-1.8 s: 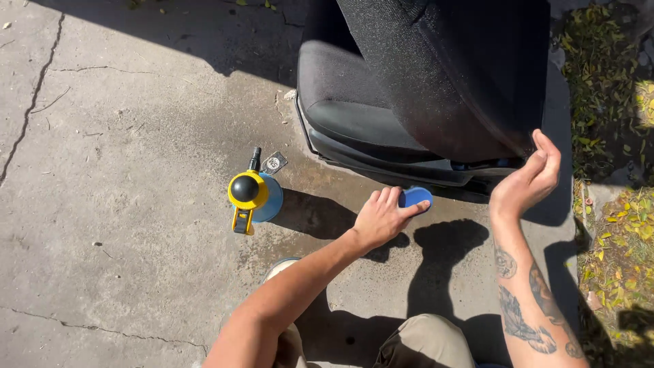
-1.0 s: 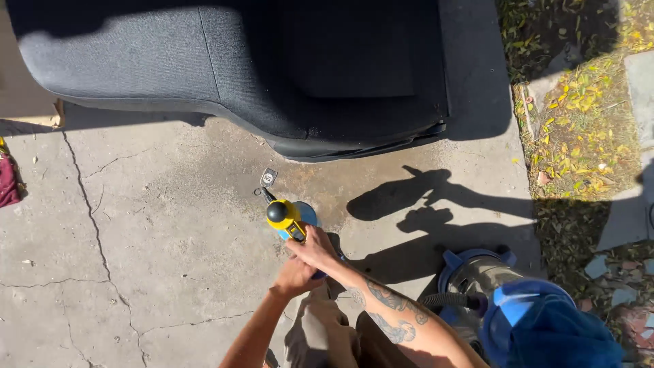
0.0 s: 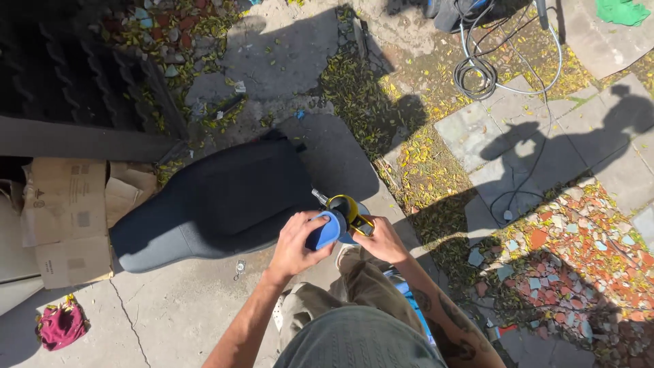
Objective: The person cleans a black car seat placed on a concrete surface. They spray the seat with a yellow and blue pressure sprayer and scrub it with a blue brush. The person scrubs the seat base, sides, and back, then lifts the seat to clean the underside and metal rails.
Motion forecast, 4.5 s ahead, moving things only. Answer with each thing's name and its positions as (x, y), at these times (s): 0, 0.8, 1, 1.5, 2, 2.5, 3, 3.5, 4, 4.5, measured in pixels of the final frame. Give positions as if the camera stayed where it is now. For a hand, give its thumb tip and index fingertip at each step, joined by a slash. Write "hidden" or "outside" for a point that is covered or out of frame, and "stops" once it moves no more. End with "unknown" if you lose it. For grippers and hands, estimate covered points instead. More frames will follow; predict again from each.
yellow and blue pressure sprayer: (346, 215) (380, 45) (370, 3) outside outside (160, 20) (150, 65) (168, 89) (183, 101) (210, 121)
blue scrub brush: (324, 231) (325, 16) outside outside outside outside (87, 15) (150, 58) (165, 75) (201, 96)
left hand: (337, 245)/(330, 220) (338, 30)/(321, 2) outside outside outside outside/(113, 8) (81, 10)/(89, 29) (98, 69)/(103, 75) (161, 65)/(160, 81) (201, 90)/(196, 104)
right hand: (352, 236)/(361, 239) (390, 44)/(400, 43) outside outside outside outside (125, 37)/(123, 39) (148, 68)/(139, 68) (167, 79)/(160, 80) (200, 107)/(197, 108)

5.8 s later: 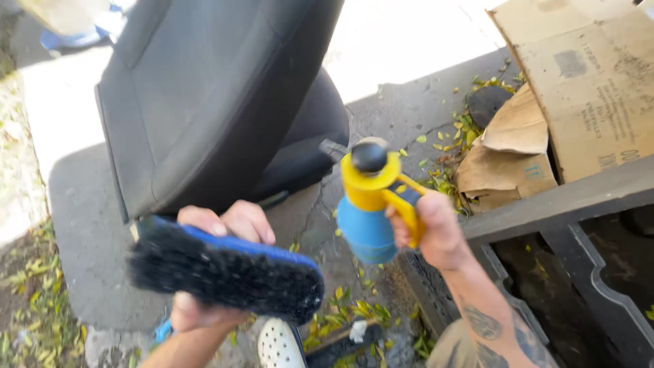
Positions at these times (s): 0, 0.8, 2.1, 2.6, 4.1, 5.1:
yellow and blue pressure sprayer: (372, 199) (395, 214) (328, 290) (330, 287) (456, 213) (446, 268)
blue scrub brush: (227, 270) (312, 301) (295, 304) (284, 307) (296, 306) (299, 299)
left hand: (205, 301)/(230, 240) (296, 291)/(308, 284) (283, 297)/(289, 296) (272, 300)/(278, 301) (285, 296)/(291, 298) (288, 292)/(293, 294)
right hand: (419, 206)/(390, 215) (475, 236)/(434, 228) (368, 317)/(348, 304) (366, 305)/(347, 288) (544, 258)/(497, 266) (540, 305)/(499, 289)

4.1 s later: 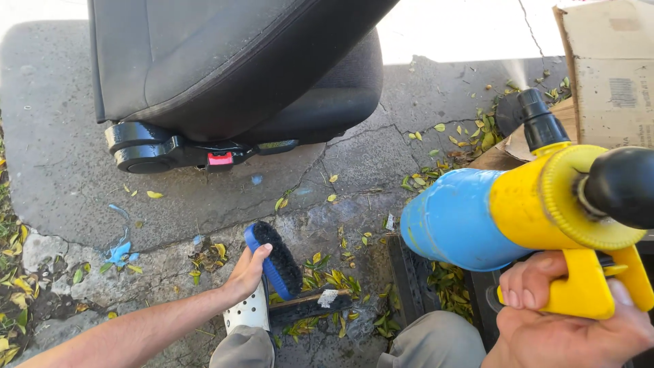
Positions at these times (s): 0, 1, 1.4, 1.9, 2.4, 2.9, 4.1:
yellow and blue pressure sprayer: (516, 210) (463, 263) (422, 255) (396, 256) (360, 202) (353, 210) (344, 217)
blue scrub brush: (273, 261) (279, 255) (277, 254) (255, 228) (214, 146) (249, 130) hidden
left hand: (265, 248)/(268, 251) (269, 245)/(273, 247) (272, 247)/(274, 240) (258, 219)/(249, 196) (233, 148)/(244, 142) (273, 138)/(284, 128) unknown
right hand: (618, 284)/(549, 278) (564, 324)/(515, 297) (509, 286)/(472, 266) (471, 284)/(439, 265) (359, 223)/(363, 235) (348, 231)/(355, 240) (338, 241)/(342, 253)

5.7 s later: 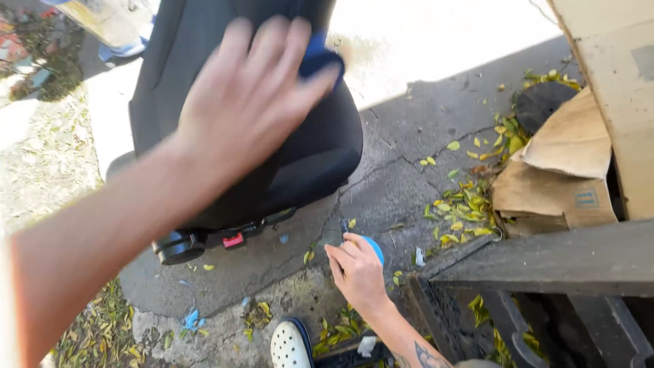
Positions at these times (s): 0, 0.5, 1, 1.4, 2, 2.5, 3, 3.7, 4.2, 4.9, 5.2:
yellow and blue pressure sprayer: (370, 249) (372, 259) (349, 255) (342, 262) (348, 265) (345, 262) (344, 266) (351, 257) (356, 259) (343, 266) (342, 267)
blue scrub brush: (301, 61) (292, 52) (284, 42) (307, 55) (306, 96) (299, 26) (234, 143) outside outside (179, 187) (248, 159)
left hand: (281, 106)/(309, 82) (327, 69)/(333, 54) (317, 51)/(334, 24) (317, 63)/(331, 42) (311, 95)/(335, 62) (293, 45)/outside (255, 138)/(268, 108) outside outside (210, 182)/(212, 172) (242, 175)/(264, 168)

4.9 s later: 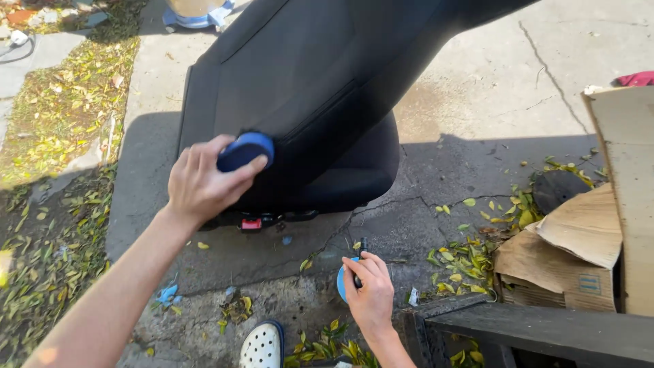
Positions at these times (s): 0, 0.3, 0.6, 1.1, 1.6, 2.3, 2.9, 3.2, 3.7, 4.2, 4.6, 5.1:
blue scrub brush: (237, 156) (307, 151) (278, 178) (229, 193) (289, 185) (219, 221) (297, 190) (262, 221) (278, 214) (273, 202) (237, 211) (308, 304)
left hand: (263, 161)/(274, 152) (297, 164)/(324, 164) (261, 172)/(293, 184) (215, 187)/(253, 199) (269, 191)/(294, 197) (244, 227)/(258, 218) (312, 204)/(326, 193) (296, 219)/(306, 209) (298, 210)/(317, 197) (284, 208)/(301, 205) (235, 212)/(259, 213) (316, 296)/(319, 278)

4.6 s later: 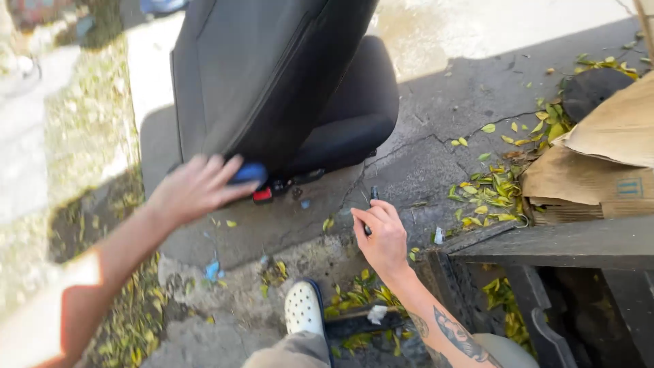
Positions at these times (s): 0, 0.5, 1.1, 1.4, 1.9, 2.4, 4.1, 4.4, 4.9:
blue scrub brush: (230, 175) (327, 253) (320, 230) stops
black car seat: (281, 82) (281, 82) (281, 82) (281, 82) (300, 10) (307, 16) outside outside outside
left hand: (232, 177)/(255, 174) (334, 245)/(335, 228) (275, 211)/(269, 204) (236, 193)/(175, 185) (236, 174)/(176, 175) (234, 175)/(182, 174) (202, 164)/(197, 168) (190, 164)/(195, 169) (175, 169)/(187, 169)
right hand: (357, 216)/(352, 210) (349, 211)/(343, 207) (349, 215)/(346, 206) outside outside outside unknown

